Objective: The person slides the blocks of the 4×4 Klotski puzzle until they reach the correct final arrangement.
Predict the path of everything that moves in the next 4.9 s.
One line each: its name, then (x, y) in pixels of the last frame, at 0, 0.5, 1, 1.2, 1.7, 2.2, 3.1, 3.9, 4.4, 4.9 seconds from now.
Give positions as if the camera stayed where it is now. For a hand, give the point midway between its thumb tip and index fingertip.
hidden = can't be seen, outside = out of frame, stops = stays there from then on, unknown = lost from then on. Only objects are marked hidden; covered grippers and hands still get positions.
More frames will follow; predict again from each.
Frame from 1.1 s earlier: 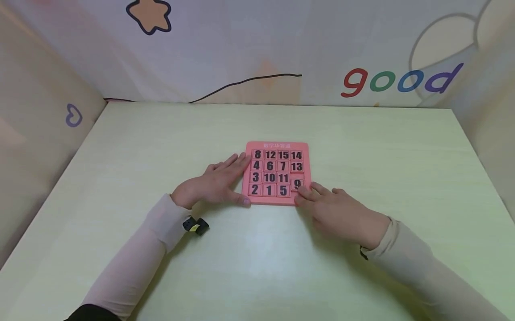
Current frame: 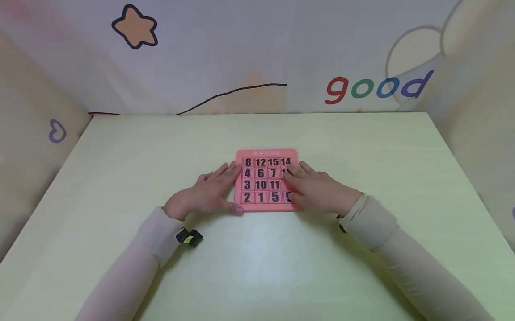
pink number 8 tile: (248, 162) (248, 162) (248, 162) (248, 162) (248, 162) (248, 162) (248, 162) (248, 162) (250, 164) (261, 163)
pink number 12 tile: (261, 162) (261, 162) (261, 162) (261, 162) (261, 162) (261, 162) (262, 164) (273, 164) stops
pink number 13 tile: (287, 173) (288, 185) stops
pink number 14 tile: (286, 161) (286, 161) (288, 165) (289, 176) stops
pink number 15 tile: (274, 162) (274, 162) (274, 162) (274, 162) (274, 166) (287, 164) stops
right hand: (287, 184) (289, 189) (285, 175) (286, 184) (273, 177) (285, 173) (268, 173) (283, 168) (255, 171) (265, 173)

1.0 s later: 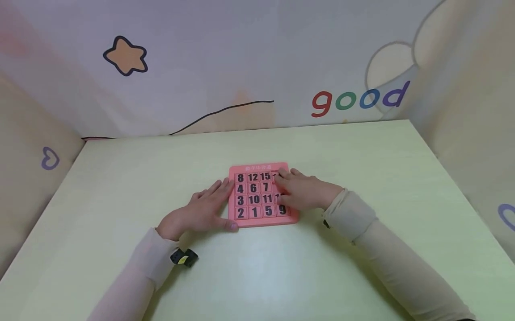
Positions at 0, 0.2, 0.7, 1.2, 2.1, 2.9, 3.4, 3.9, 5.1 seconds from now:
pink number 8 tile: (241, 178) (241, 178) (241, 178) (241, 178) (241, 178) (241, 178) (241, 177) (252, 176) (252, 177)
pink number 12 tile: (253, 177) (253, 177) (253, 177) (253, 177) (254, 177) (264, 176) stops
pink number 14 tile: (278, 177) (280, 187) stops
pink number 15 tile: (266, 177) (266, 177) (265, 178) (278, 176) stops
right hand: (276, 187) (277, 195) (265, 189) (277, 185) (260, 186) (275, 180) (247, 185) (257, 186) (244, 204)

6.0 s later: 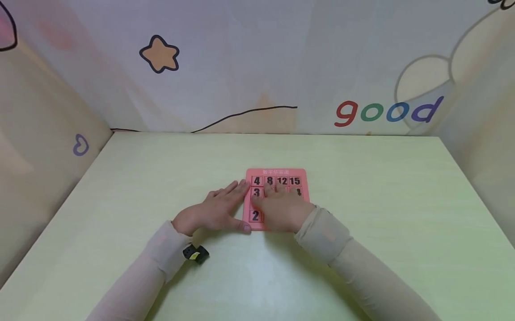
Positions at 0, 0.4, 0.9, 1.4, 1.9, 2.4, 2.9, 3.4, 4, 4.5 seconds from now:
pink number 1 tile: (270, 216) (270, 216) (270, 216) (270, 216) (270, 216) (256, 215) stops
pink number 2 tile: (255, 216) (256, 216) (256, 204) stops
right hand: (259, 208) (259, 225) (259, 215) (266, 227) (277, 232) (262, 224) (266, 224) (281, 235) (270, 235) (274, 249)

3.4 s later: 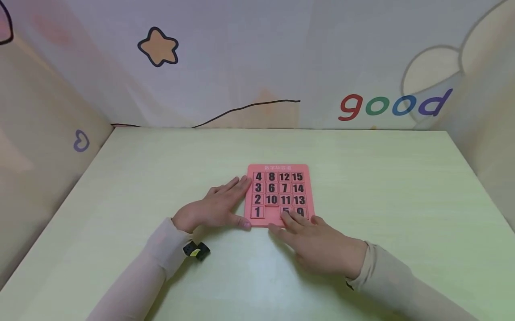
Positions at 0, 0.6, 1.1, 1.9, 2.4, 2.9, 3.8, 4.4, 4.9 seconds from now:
pink number 5 tile: (286, 212) (285, 211) (277, 212) (272, 211) stops
pink number 9 tile: (300, 212) (300, 212) (300, 212) (300, 212) (286, 212) stops
pink number 13 tile: (299, 200) (299, 200) (299, 200) (299, 200) (299, 200) (300, 202) (300, 209) (300, 213) (300, 213)
pink number 14 tile: (299, 188) (299, 188) (299, 188) (299, 188) (299, 188) (299, 188) (298, 196) stops
pink number 15 tile: (297, 177) (297, 177) (297, 177) (297, 177) (297, 177) (297, 177) (297, 177) (298, 177) (298, 187)
right hand: (283, 232) (272, 232) (276, 246) (293, 234) (283, 241) (294, 225) (299, 221) (300, 203) (298, 217)

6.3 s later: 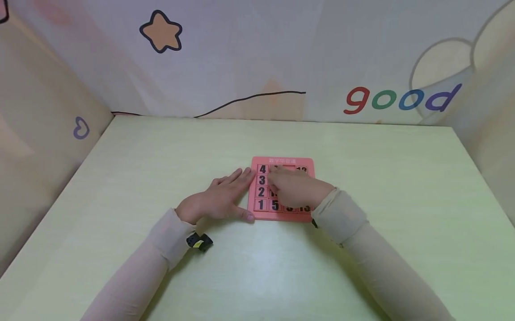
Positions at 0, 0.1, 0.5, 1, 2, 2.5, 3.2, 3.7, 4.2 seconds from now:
pink number 2 tile: (262, 193) (262, 193) (262, 193) (262, 193) (262, 193) (261, 191) (262, 181) stops
pink number 3 tile: (262, 180) (262, 180) (262, 180) (262, 180) (262, 169) stops
pink number 4 tile: (263, 169) (263, 169) (263, 169) (276, 170) stops
pink number 8 tile: (277, 169) (282, 169) hidden hidden (288, 168) stops
right hand: (275, 189) (278, 188) (277, 181) (279, 185) (263, 187) (262, 215) (261, 198) (258, 206) (251, 217)

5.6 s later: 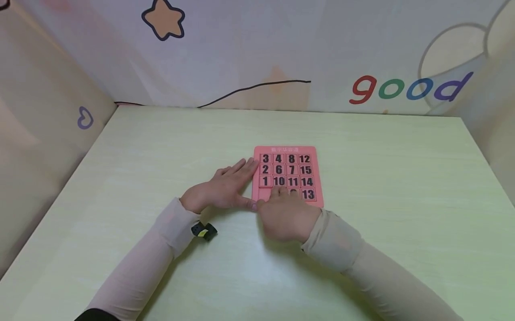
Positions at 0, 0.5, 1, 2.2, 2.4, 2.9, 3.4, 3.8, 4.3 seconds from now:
pink number 5 tile: (278, 193) (265, 193) stops
pink number 9 tile: (294, 193) (294, 193) (294, 193) (291, 193) (280, 194) stops
pink number 13 tile: (308, 194) (308, 194) (308, 194) (308, 194) (308, 194) (306, 194) (294, 194) stops
pink number 14 tile: (307, 182) (307, 182) (307, 182) (307, 182) (307, 182) (307, 182) (307, 182) (307, 181) (308, 194)
right hand: (261, 207) (250, 210) (265, 205) (271, 206) (265, 209) (288, 205) (286, 211) (297, 200) (296, 208)

